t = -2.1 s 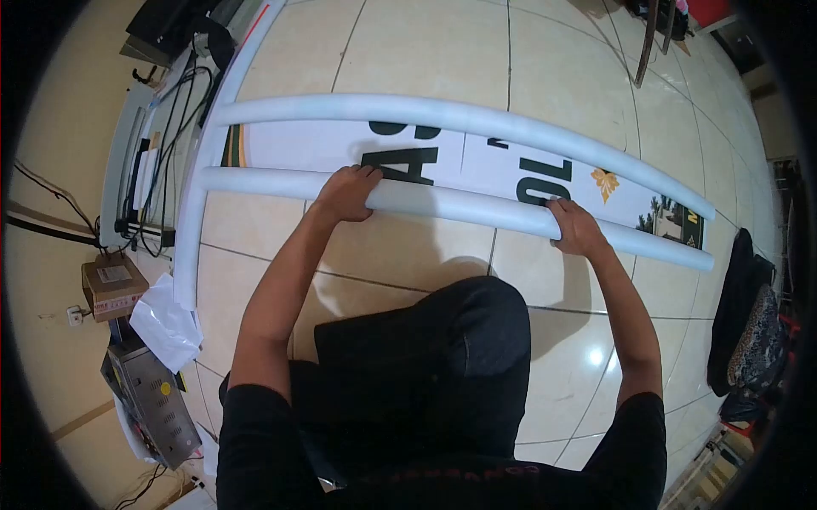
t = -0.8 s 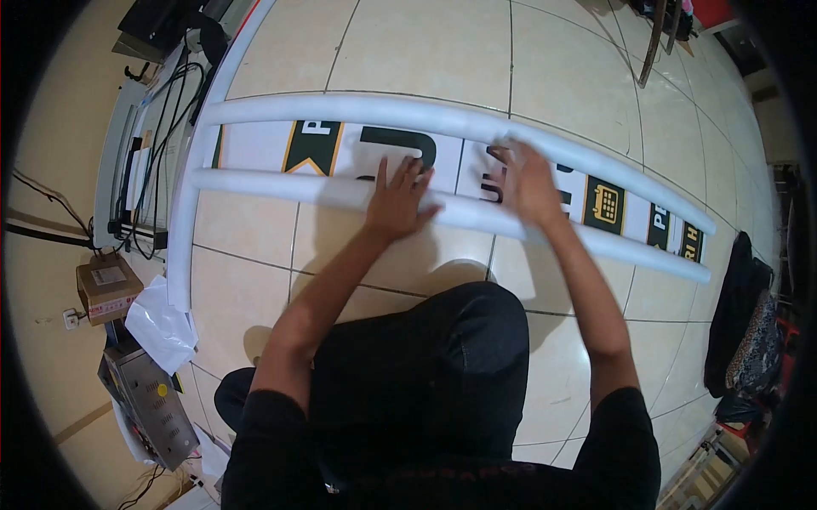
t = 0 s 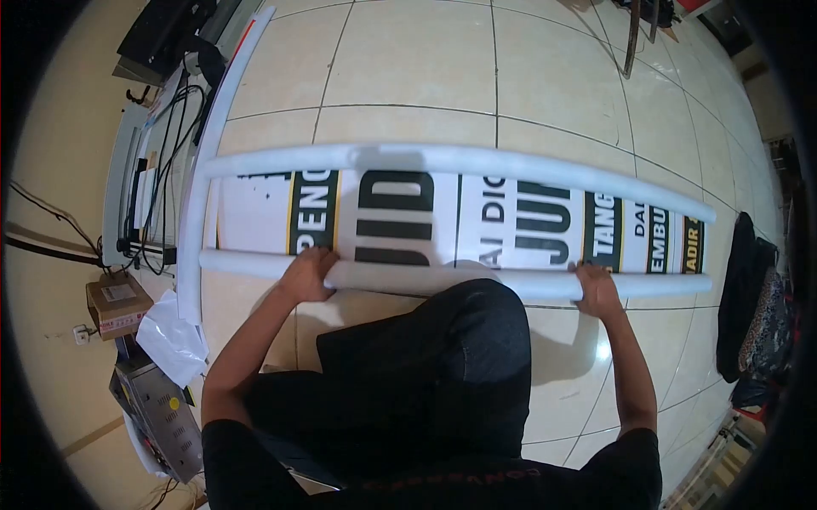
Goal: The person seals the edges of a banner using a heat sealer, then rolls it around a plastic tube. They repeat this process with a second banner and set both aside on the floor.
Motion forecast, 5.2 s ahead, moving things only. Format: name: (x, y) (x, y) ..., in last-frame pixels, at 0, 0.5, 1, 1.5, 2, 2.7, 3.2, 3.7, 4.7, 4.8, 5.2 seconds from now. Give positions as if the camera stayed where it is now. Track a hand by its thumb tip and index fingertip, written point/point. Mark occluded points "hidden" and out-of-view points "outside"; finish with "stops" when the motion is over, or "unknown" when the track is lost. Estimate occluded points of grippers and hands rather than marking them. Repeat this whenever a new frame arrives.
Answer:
white banner with green and gold mosque print: (470, 232) (461, 196) (462, 104) (454, 182) (460, 182) (461, 233) (469, 154) (463, 202) (494, 182) (493, 207) (492, 192)
left hand: (331, 282)/(337, 252) (424, 250)/(422, 216) (383, 150)/(379, 119) (342, 257)/(335, 219) (368, 247)/(361, 211) (368, 270)/(363, 231) (400, 164)/(382, 130) (339, 280)/(342, 233) (346, 225)/(337, 202) (343, 260)/(338, 229) (340, 226)/(326, 199)
right hand: (578, 295)/(574, 262) (493, 205)/(480, 184) (537, 167)/(527, 131) (556, 259)/(548, 227) (552, 259)/(548, 225) (532, 275)/(530, 239) (544, 209)/(534, 169) (570, 289)/(561, 254) (568, 238)/(567, 203) (567, 260)/(566, 225) (559, 220)/(553, 185)

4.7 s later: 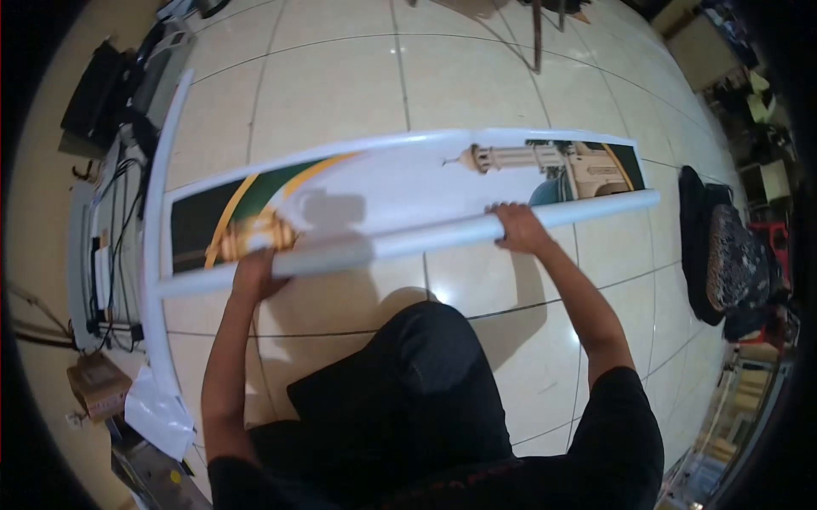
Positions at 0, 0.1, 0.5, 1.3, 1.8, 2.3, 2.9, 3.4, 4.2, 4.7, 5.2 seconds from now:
white banner with green and gold mosque print: (415, 210) (418, 233) (414, 220) (366, 254) (418, 237) (416, 232) (378, 192) (366, 239) (172, 229) (166, 208) (156, 261)
left hand: (288, 278)/(275, 258) (292, 311)/(282, 284) (282, 281)/(265, 258) (177, 328)/(190, 315) (199, 329)/(200, 340) (201, 320)/(193, 307) (233, 273)/(214, 231) (195, 367)/(185, 344) (212, 449)/(200, 448) (218, 379)/(209, 371) (186, 403)/(171, 401)
right hand: (500, 244)/(491, 212) (504, 265)/(495, 233) (486, 230)/(473, 199) (516, 214)/(503, 190) (506, 223)/(495, 196) (513, 217)/(484, 182) (490, 165)/(471, 127) (516, 163)/(508, 140) (237, 207)/(214, 178) (500, 291)/(499, 266) (283, 302)/(252, 285)

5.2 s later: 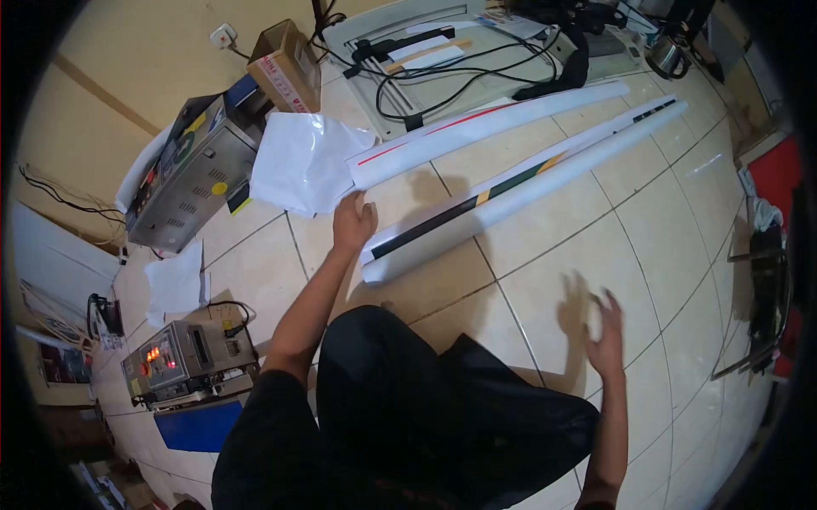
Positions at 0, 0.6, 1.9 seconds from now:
white banner with green and gold mosque print: (562, 168) (570, 159) (552, 207)
rolled white banner with red and yellow stripe: (500, 119) (504, 122) (489, 175)
left hand: (370, 211)/(357, 188) (415, 183)/(429, 159) (301, 472)/(292, 458)
right hand: (590, 327)/(596, 296) (480, 225)/(469, 215) (490, 312)/(493, 284)

